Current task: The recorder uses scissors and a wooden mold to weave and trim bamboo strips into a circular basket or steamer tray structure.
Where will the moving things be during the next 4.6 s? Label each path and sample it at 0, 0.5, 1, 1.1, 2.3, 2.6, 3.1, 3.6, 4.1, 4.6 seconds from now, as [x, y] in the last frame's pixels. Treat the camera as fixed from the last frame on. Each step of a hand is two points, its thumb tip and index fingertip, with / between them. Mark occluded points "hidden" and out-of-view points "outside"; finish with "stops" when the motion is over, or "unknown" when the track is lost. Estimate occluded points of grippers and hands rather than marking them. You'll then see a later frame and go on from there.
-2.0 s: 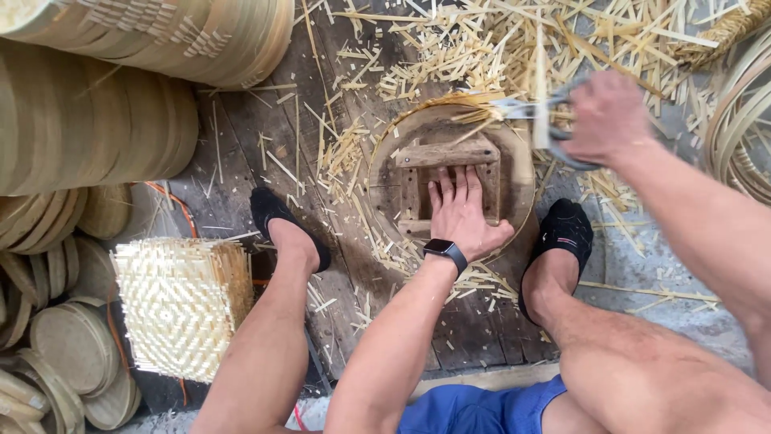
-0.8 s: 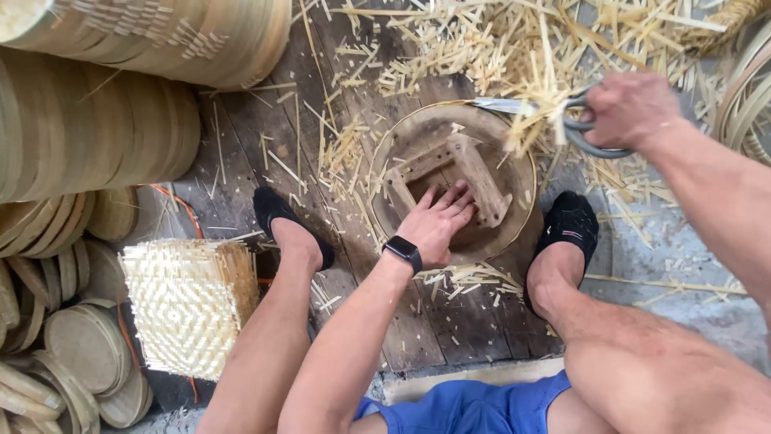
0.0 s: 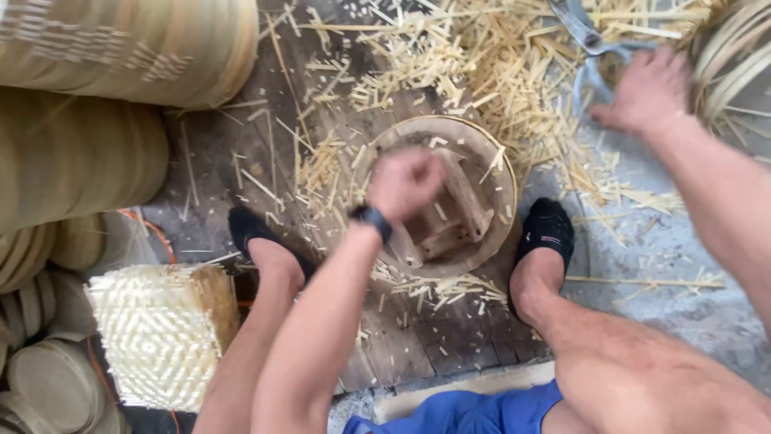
metal scissors: [593, 48] [600, 69] stops
round wooden mold: [438, 197] [438, 197] [446, 205] [442, 205] [454, 177] [452, 174] [445, 164] [478, 143] [560, 178] [433, 162]
round woven bamboo tray: [438, 197] [450, 198] [447, 202] [442, 204] [453, 177] [452, 174] [444, 165] [443, 129] [367, 137] [399, 153]
left hand: [439, 175]/[439, 174] [487, 123]/[468, 126] [419, 116]/[412, 127] [389, 144]/[380, 156] [426, 249]/[419, 244] [454, 255]/[444, 257] [403, 227]/[398, 228] [417, 187]/[386, 149] [286, 149]/[301, 154] [287, 143]/[309, 153]
right hand: [594, 108]/[644, 66] [509, 166]/[510, 166] [511, 184]/[519, 178] [514, 194]/[521, 185] [532, 194]/[530, 186] [532, 191]/[540, 186] [520, 171]/[534, 155] [446, 169]/[439, 136] [661, 155]/[579, 137] [539, 182]/[515, 194]

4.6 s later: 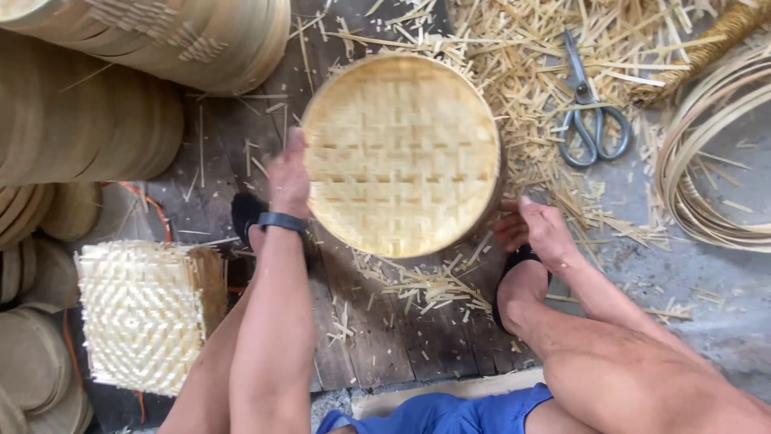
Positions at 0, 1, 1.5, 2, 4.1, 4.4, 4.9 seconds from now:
round woven bamboo tray: [400, 154] outside outside hidden hidden hidden hidden
square woven bamboo mat: [142, 318] [142, 318] [142, 318] [142, 318] [238, 206] [430, 168] [419, 166]
left hand: [295, 129]/[312, 144] [206, 53]/[226, 35] outside unknown
right hand: [522, 198]/[499, 208] [508, 220]/[514, 225] [507, 223]/[515, 230] [513, 221]/[520, 230] [537, 187]/[521, 193] [513, 163]/[511, 156] [490, 169]/[532, 128]

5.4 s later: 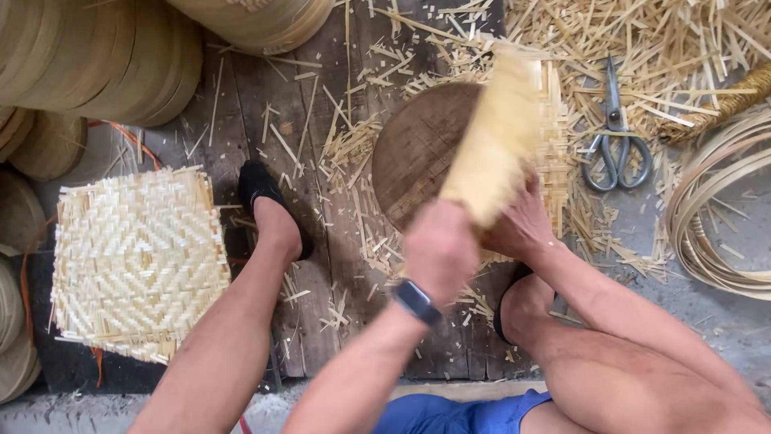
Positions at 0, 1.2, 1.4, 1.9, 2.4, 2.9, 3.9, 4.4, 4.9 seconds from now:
square woven bamboo mat: [506, 145] [459, 168] stops
thin bamboo hoop: hidden outside outside outside [712, 128] [546, 73] [570, 292] [569, 271] [529, 177]
left hand: [462, 217]/[459, 218] [382, 186]/[363, 170] [384, 182]/[351, 160] [378, 170]/[324, 142] [465, 112]/[515, 109] [364, 167]/[423, 131] [408, 155]/[433, 225] [446, 167]/[457, 208] [348, 148]/[377, 180]
right hand: [463, 215]/[467, 170] [676, 268]/[704, 264] [693, 281]/[715, 270] outside outside outside/[755, 74] [460, 185]/[507, 189] [511, 174]/[603, 175] [718, 85]/[674, 146]

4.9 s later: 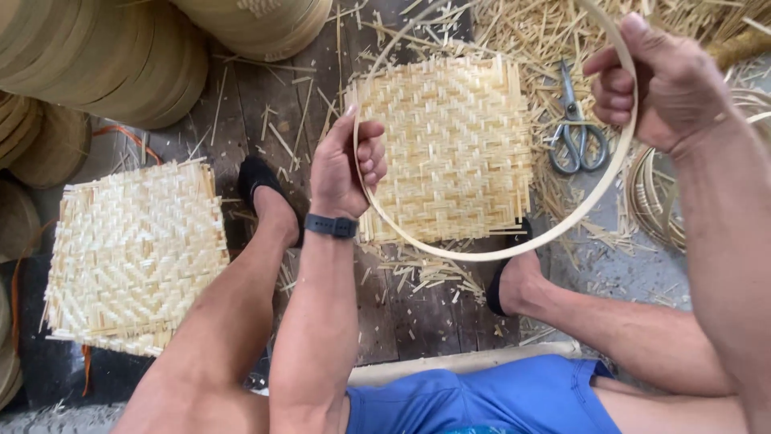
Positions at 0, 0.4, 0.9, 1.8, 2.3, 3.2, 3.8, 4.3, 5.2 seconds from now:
square woven bamboo mat: [441, 149] [441, 149] [441, 149] [441, 149] [441, 149] [441, 149] [456, 128] [447, 137] [445, 154]
thin bamboo hoop: [494, 121] [495, 154] [497, 137] [437, 147] [432, 151] [434, 152] [455, 142] [445, 143] [444, 157]
left hand: [339, 102]/[366, 130] [371, 97]/[365, 131] [355, 97]/[358, 131] [355, 156]/[346, 142] [352, 162]/[347, 149] [358, 165]/[352, 162] [430, 62]/[429, 65] [439, 65]/[429, 79] [400, 79]/[393, 108]
right hand: [623, 21]/[601, 75] [592, 25]/[612, 80] [614, 23]/[621, 80] [511, 136]/[515, 107] [505, 136]/[512, 126] [508, 140]/[518, 132] [416, 222]/[414, 180] [452, 72]/[453, 73] [493, 87]/[493, 125]

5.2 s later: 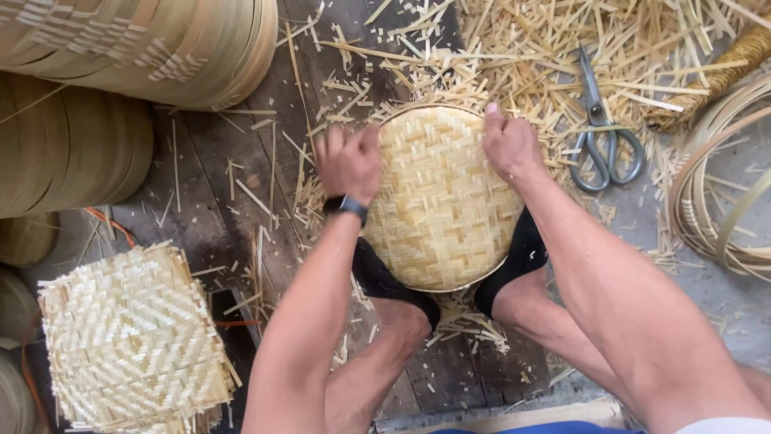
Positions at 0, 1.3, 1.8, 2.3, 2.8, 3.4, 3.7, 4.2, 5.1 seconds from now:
metal scissors: [599, 124] [599, 124] [599, 124] [599, 124] [590, 144] [530, 176] [514, 151] [517, 149] [519, 138]
round wooden mold: hidden hidden hidden [448, 186] [445, 207] [435, 202] [439, 205] stops
square woven bamboo mat: [438, 197] [422, 278] [453, 218] [446, 184] [444, 206] [434, 202] stops
thin bamboo hoop: [438, 198] [429, 290] [453, 218] [446, 184] [444, 206] [434, 202] stops
left hand: [371, 124]/[371, 149] [540, 355]/[562, 347] [341, 205]/[352, 209] [319, 175]/[354, 172] [493, 177]/[412, 156] [482, 215]/[465, 159] [483, 222]/[464, 161] [469, 241]/[485, 185] [492, 233]/[452, 175]

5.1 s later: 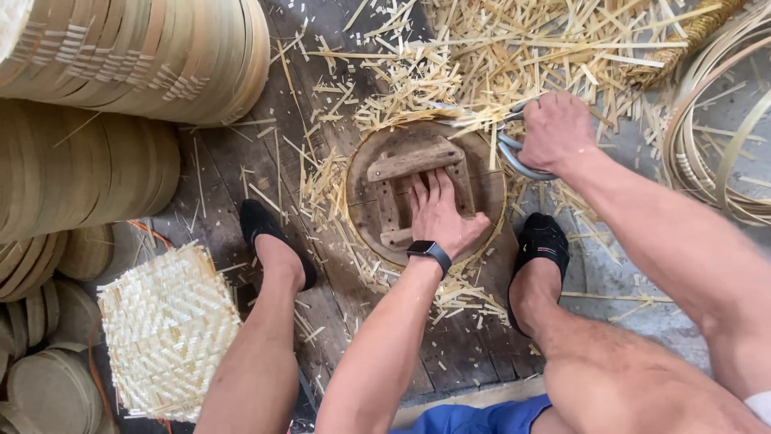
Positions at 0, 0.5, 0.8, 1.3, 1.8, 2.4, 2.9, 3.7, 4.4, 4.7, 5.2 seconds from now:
metal scissors: [500, 123] [504, 131] [499, 124] [493, 135] [512, 151] [514, 131] [521, 134] [483, 123] [523, 129] [499, 129] [496, 129]
left hand: [479, 219]/[435, 168] [462, 244]/[443, 183] [448, 261]/[450, 199] [479, 195]/[407, 165] [474, 214]/[422, 163] [461, 225]/[426, 166] [450, 237]/[432, 182] [476, 206]/[415, 168] [448, 247]/[438, 184] [440, 251]/[439, 189] [419, 249]/[442, 204]
right hand: [520, 138]/[542, 119] [531, 136]/[555, 130] [512, 141]/[551, 118] [505, 154]/[542, 121] [520, 168]/[553, 143] [539, 137]/[559, 133] [538, 142]/[562, 138] [510, 135]/[539, 116] [538, 135]/[569, 122] [529, 126]/[544, 125] [528, 124]/[544, 130]

